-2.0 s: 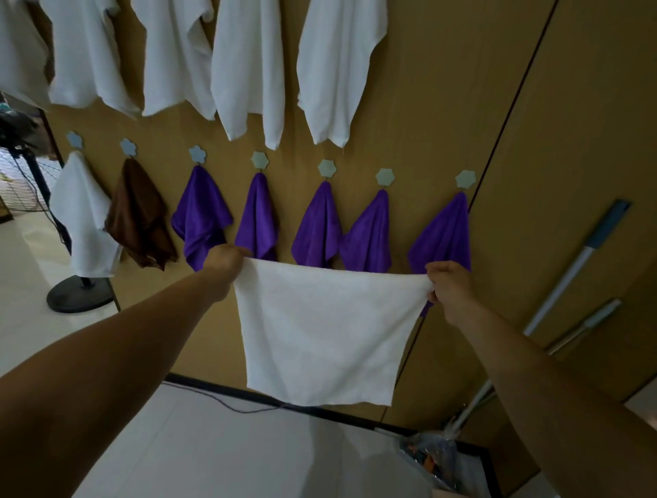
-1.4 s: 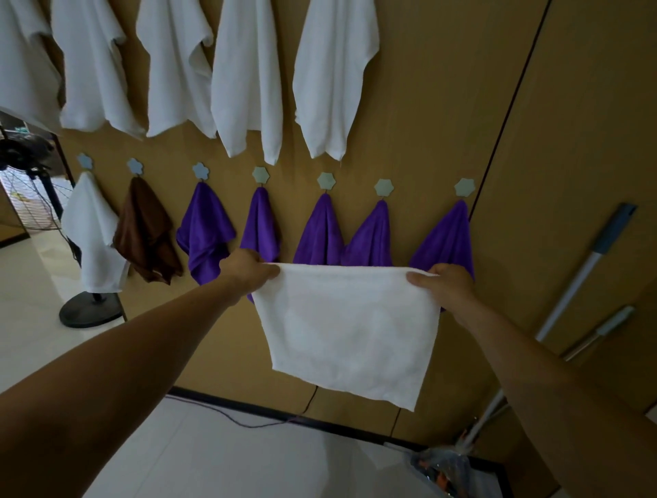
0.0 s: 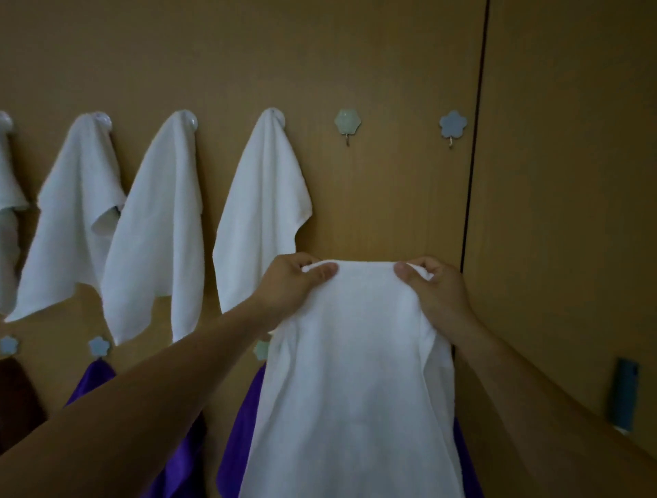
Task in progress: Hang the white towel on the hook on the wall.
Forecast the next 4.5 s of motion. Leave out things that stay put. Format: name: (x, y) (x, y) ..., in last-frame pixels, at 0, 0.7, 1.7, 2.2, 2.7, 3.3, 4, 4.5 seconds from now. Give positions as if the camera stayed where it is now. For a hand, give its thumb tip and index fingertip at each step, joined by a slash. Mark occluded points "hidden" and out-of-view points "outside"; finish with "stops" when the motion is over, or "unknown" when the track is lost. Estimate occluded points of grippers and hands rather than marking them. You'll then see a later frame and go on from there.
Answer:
white towel: (357, 380) (341, 226) (346, 233) (344, 233) (344, 236) (344, 250) (342, 260) (343, 251)
left hand: (335, 263)/(326, 277) (315, 107)/(312, 117) (335, 152)/(341, 139) (330, 161)/(326, 165) (327, 156)/(325, 154) (332, 182)/(334, 199) (330, 229)/(330, 218) (312, 284)/(317, 293)
right hand: (397, 264)/(401, 277) (367, 118)/(380, 124) (356, 147)/(354, 142) (354, 156)/(349, 155) (349, 148)/(348, 148) (349, 167)/(351, 178) (372, 222)/(381, 198) (368, 271)/(362, 268)

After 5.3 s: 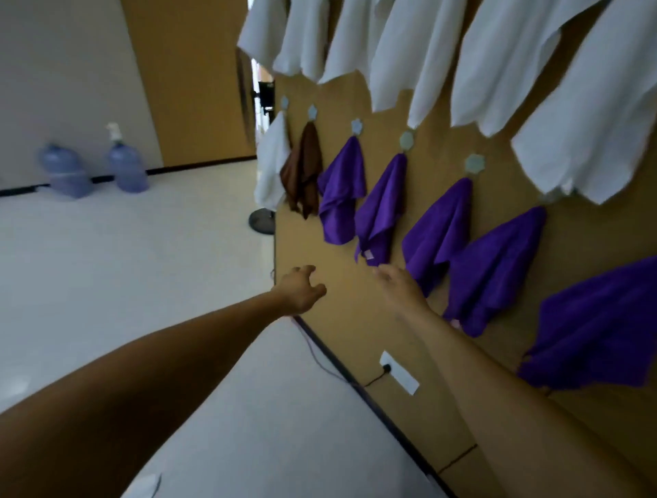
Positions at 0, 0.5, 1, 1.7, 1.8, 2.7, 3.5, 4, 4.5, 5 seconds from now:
white towel: hidden outside outside outside outside (78, 445) (111, 277) (109, 273) (212, 298) (345, 357)
left hand: (324, 285)/(310, 266) (25, 402)/(10, 386) outside outside outside (45, 427)/(46, 392) (54, 227)/(58, 242) (52, 152)/(110, 168) (194, 195)/(224, 200) (316, 264)/(312, 252)
right hand: (375, 273)/(376, 284) (82, 351)/(107, 331) outside outside outside (31, 405)/(36, 410) (128, 215)/(131, 219) (100, 177)/(123, 182) (174, 174)/(220, 200) (458, 250)/(443, 262)

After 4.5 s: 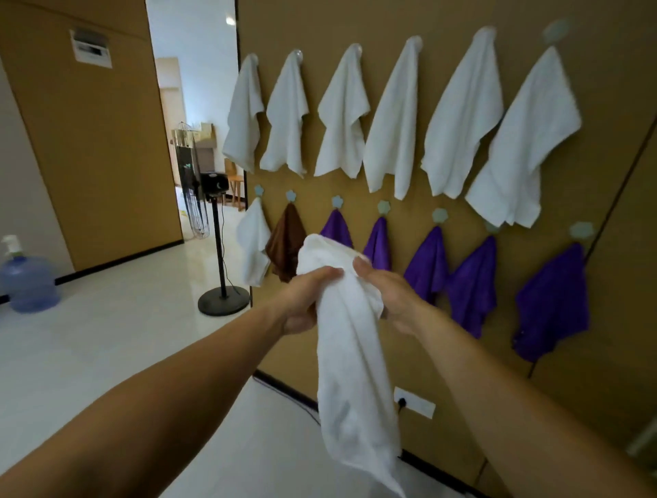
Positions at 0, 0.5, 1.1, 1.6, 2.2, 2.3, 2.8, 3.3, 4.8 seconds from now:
white towel: (351, 354) (450, 368) (485, 339) (487, 370) (499, 369) (498, 367) (511, 365) (546, 371) (600, 193)
left hand: (345, 275)/(349, 275) (420, 303)/(396, 299) (429, 256)/(432, 268) (418, 281)/(418, 286) (432, 276)/(431, 277) (434, 276)/(431, 276) (442, 286)/(450, 286) (484, 281)/(475, 279) (618, 111)/(607, 114)
right hand: (347, 262)/(346, 275) (512, 268)/(498, 279) (574, 288)/(571, 277) (625, 308)/(623, 319) (629, 337)/(630, 349) (636, 334)/(643, 338) (634, 335)/outside outside outside

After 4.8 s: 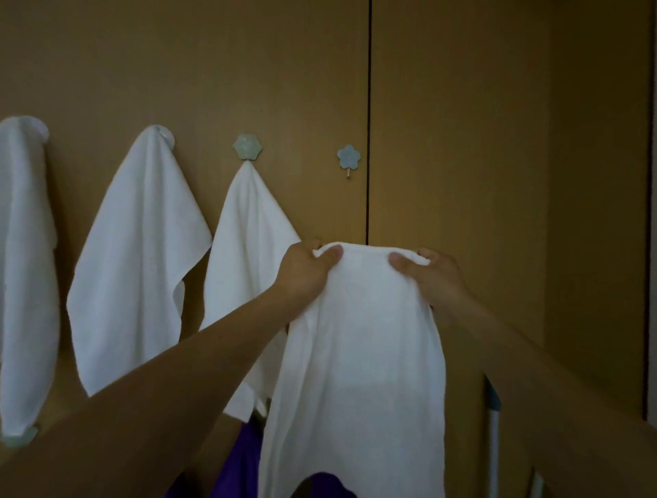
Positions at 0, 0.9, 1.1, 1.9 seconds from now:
white towel: (359, 375) (345, 275) (353, 275) (356, 278)
left hand: (336, 241)/(326, 241) (328, 181)/(315, 185) (340, 196)/(325, 194) (356, 194)/(348, 209)
right hand: (388, 255)/(399, 261) (360, 179)/(374, 180) (357, 186)/(384, 175) (358, 197)/(349, 190)

